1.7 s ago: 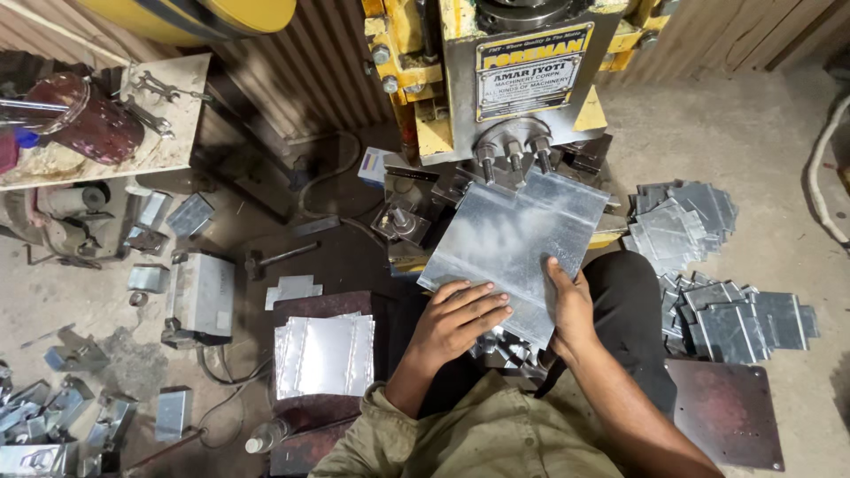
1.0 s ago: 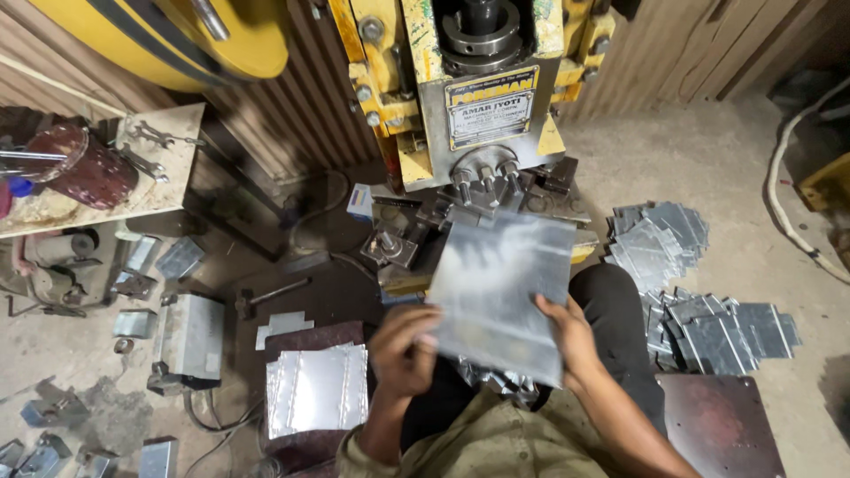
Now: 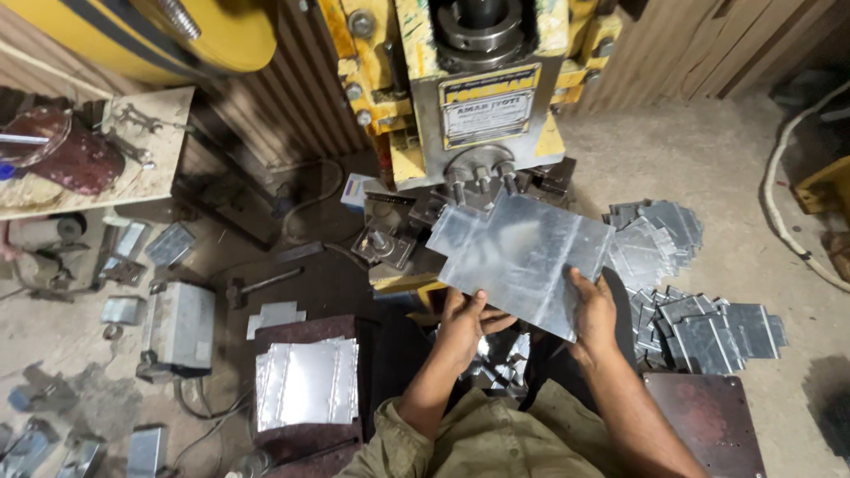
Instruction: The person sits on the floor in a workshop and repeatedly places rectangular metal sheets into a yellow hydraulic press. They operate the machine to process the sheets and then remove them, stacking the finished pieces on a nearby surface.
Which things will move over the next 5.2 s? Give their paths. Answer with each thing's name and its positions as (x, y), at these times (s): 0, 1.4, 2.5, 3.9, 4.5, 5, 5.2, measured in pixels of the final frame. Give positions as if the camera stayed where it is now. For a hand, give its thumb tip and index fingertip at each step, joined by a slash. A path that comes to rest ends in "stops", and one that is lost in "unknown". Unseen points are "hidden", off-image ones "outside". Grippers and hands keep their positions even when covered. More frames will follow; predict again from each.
rectangular galvanized metal sheet: (523, 263) (480, 290) (486, 279) (500, 259) (617, 213) (639, 230) (639, 230)
rectangular galvanized metal sheet: (309, 382) (309, 382) (309, 382) (309, 382) (309, 382) (318, 364) (311, 364)
left hand: (482, 291)/(480, 275) (464, 363)/(448, 326) (407, 305)/(431, 290) (465, 278)/(467, 272) (346, 348)/(333, 351) (340, 375)/(333, 377) (315, 376)/(309, 374)
right hand: (574, 271)/(570, 258) (549, 328)/(544, 310) (526, 294)/(531, 278) (578, 260)/(569, 258) (731, 295)/(732, 261) (661, 279)/(648, 277) (680, 281)/(673, 289)

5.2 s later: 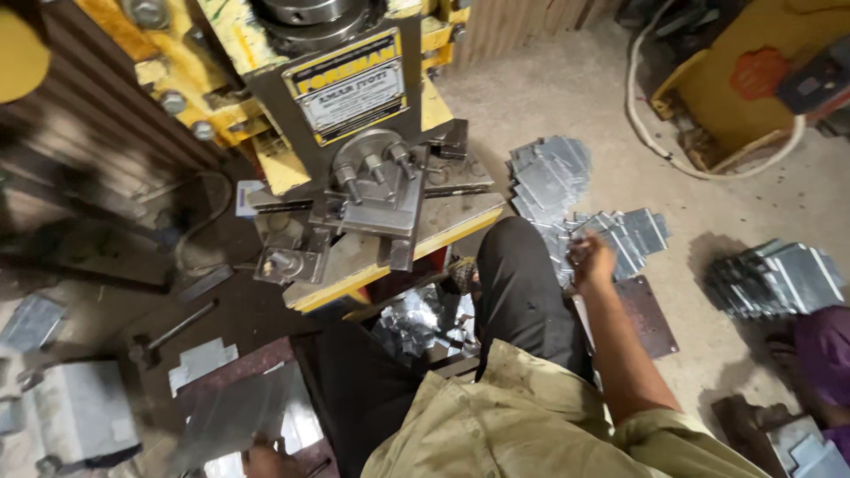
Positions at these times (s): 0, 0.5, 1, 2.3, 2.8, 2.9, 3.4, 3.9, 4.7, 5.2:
rectangular galvanized metal sheet: (242, 417) (359, 323) (411, 276) (435, 277) (438, 240) (439, 239) (445, 294) (443, 324) (435, 302) (412, 262)
left hand: (254, 424)/(247, 423) (324, 399)/(326, 378) (230, 347)/(252, 327) (397, 324)/(389, 300) (384, 272)/(390, 266) (384, 273)/(392, 262) (323, 297)/(356, 285) (368, 372)/(380, 343) (374, 370)/(380, 341) (375, 331)/(381, 313)
right hand: (589, 219)/(585, 229) (496, 310)/(462, 299) (454, 288)/(452, 266) (525, 281)/(496, 278) (501, 252)/(491, 245) (501, 248)/(491, 242) (518, 271)/(525, 264) (562, 312)/(502, 309) (489, 338)/(476, 321) (455, 276)/(448, 268)

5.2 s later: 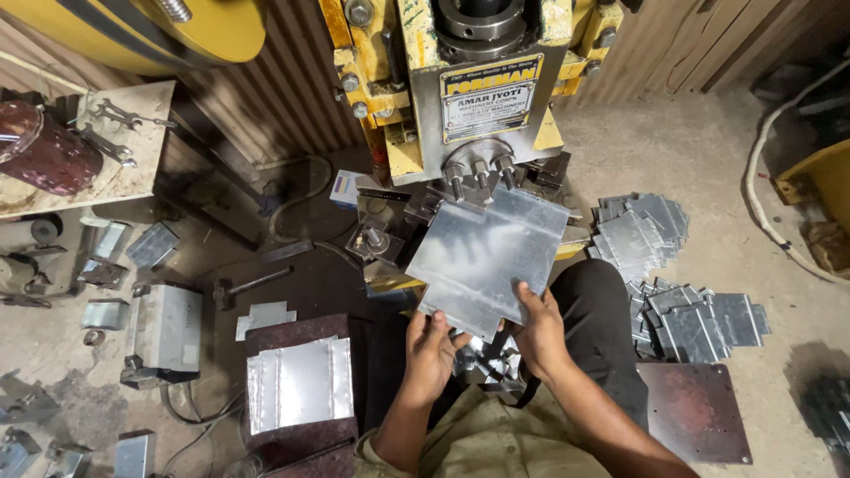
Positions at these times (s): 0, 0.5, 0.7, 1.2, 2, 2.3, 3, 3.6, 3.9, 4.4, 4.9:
rectangular galvanized metal sheet: (489, 258) (491, 249) (491, 249) (535, 265) (509, 241) (511, 241) (633, 233) stops
rectangular galvanized metal sheet: (301, 384) (301, 384) (301, 384) (301, 384) (301, 384) (301, 384) (301, 384) (301, 384) (301, 384) (301, 384) (297, 356)
left hand: (439, 311)/(446, 298) (438, 302)/(443, 284) (415, 295)/(426, 269) (463, 290)/(460, 274) (453, 273)/(445, 260) (453, 271)/(445, 258) (386, 316)/(398, 315) (349, 362)/(353, 377) (346, 358)/(362, 376) (355, 361)/(342, 352) (357, 345)/(347, 319)
right hand: (524, 281)/(517, 274) (521, 273)/(516, 266) (523, 276)/(517, 267) (648, 251)/(595, 254) (574, 266)/(571, 253) (575, 267)/(571, 255) (697, 293)/(694, 271) (664, 262)/(648, 255) (653, 268)/(640, 261) (553, 296)/(538, 295) (500, 320)/(494, 324)

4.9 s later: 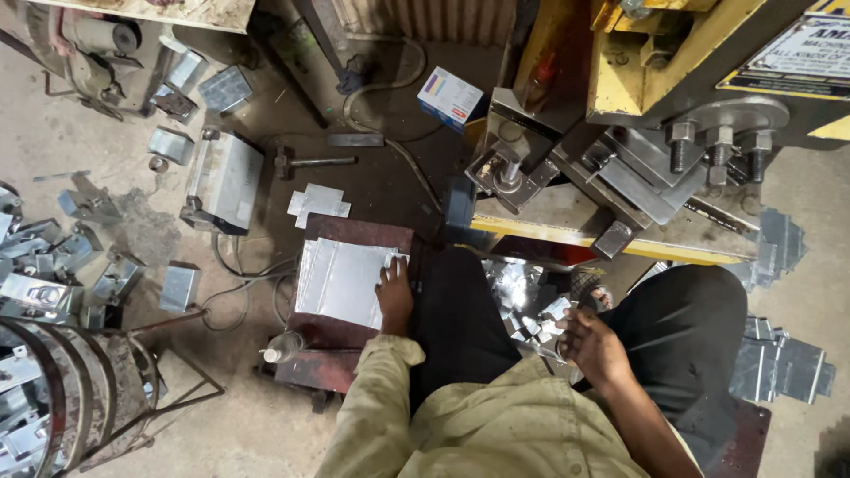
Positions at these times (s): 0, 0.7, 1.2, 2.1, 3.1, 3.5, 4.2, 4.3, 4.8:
rectangular galvanized metal sheet: (351, 283) (372, 293) (366, 296) (356, 264) (658, 283) (651, 271) (641, 328) (640, 346) (704, 289)
left hand: (406, 279)/(402, 249) (366, 331)/(310, 341) (363, 329)/(287, 360) (347, 271)/(343, 275) (543, 283)/(540, 244) (495, 289)/(497, 278) (481, 239)/(497, 235) (510, 252)/(533, 252) (591, 278)/(585, 248)
right hand: (583, 315)/(571, 315) (584, 311)/(568, 310) (579, 308)/(564, 305) (577, 311)/(561, 309) (671, 304)/(671, 278) (666, 296)/(672, 272) (675, 339)/(671, 301) (680, 334)/(667, 304) (725, 318)/(717, 299)

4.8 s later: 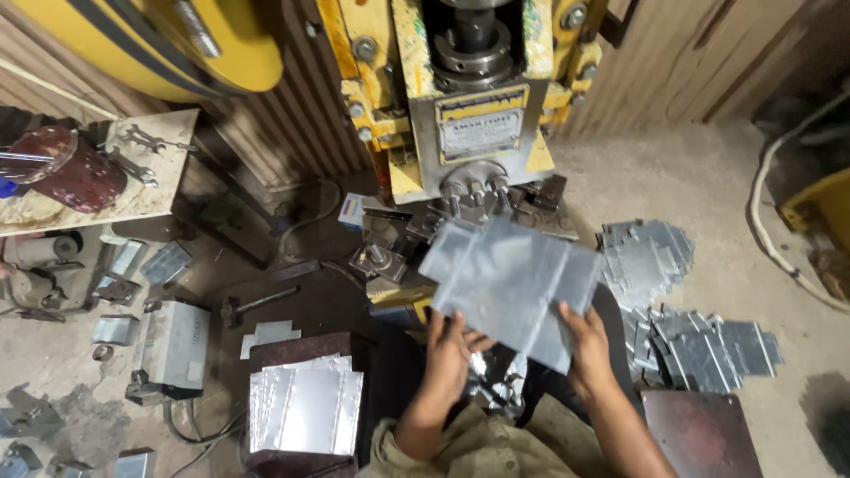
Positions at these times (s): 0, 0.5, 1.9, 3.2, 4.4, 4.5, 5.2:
rectangular galvanized metal sheet: (513, 288) (515, 277) (515, 310) (488, 281) (506, 273) stops
left hand: (456, 309)/(454, 291) (455, 294)/(460, 292) (416, 308)/(427, 297) (427, 331)/(432, 315) (444, 293)/(456, 294) (445, 295)/(456, 298) (441, 296)/(448, 298)
right hand: (566, 310)/(565, 299) (566, 289)/(563, 278) (584, 277)/(563, 281) (523, 291)/(524, 276) (564, 283)/(552, 276) (563, 283)/(548, 278) (566, 286)/(546, 287)

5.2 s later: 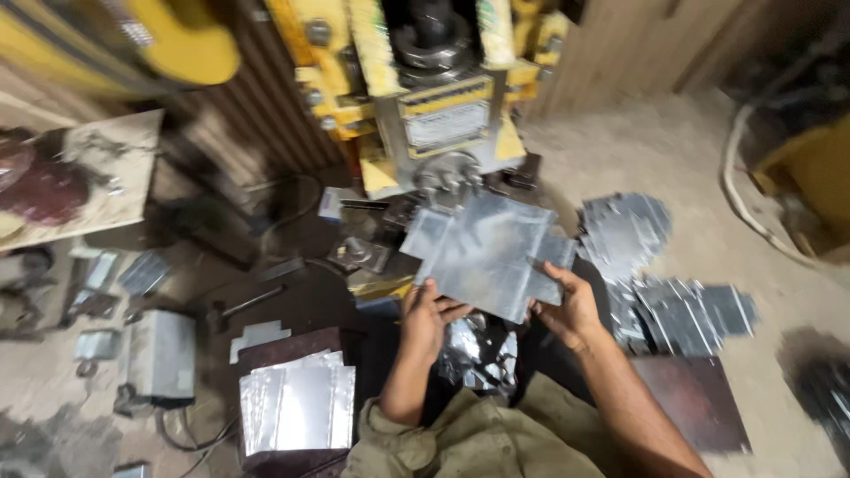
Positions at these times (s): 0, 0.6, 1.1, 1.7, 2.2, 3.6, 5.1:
rectangular galvanized metal sheet: (489, 252) (660, 208) (613, 238) stops
rectangular galvanized metal sheet: (305, 406) (305, 406) (305, 406) (289, 387) (338, 323) (463, 272) (495, 275)
left hand: (428, 279)/(435, 282) (361, 323)/(386, 319) (355, 407)/(343, 405) (319, 397)/(321, 397) (331, 387)/(335, 375) (323, 307)/(349, 300) (394, 279)/(418, 270)
right hand: (551, 261)/(532, 263) (688, 241)/(667, 229) (624, 317)/(610, 317) (630, 263)/(618, 252) (498, 332)/(485, 323) (503, 287)/(504, 276) (546, 291)/(547, 283)

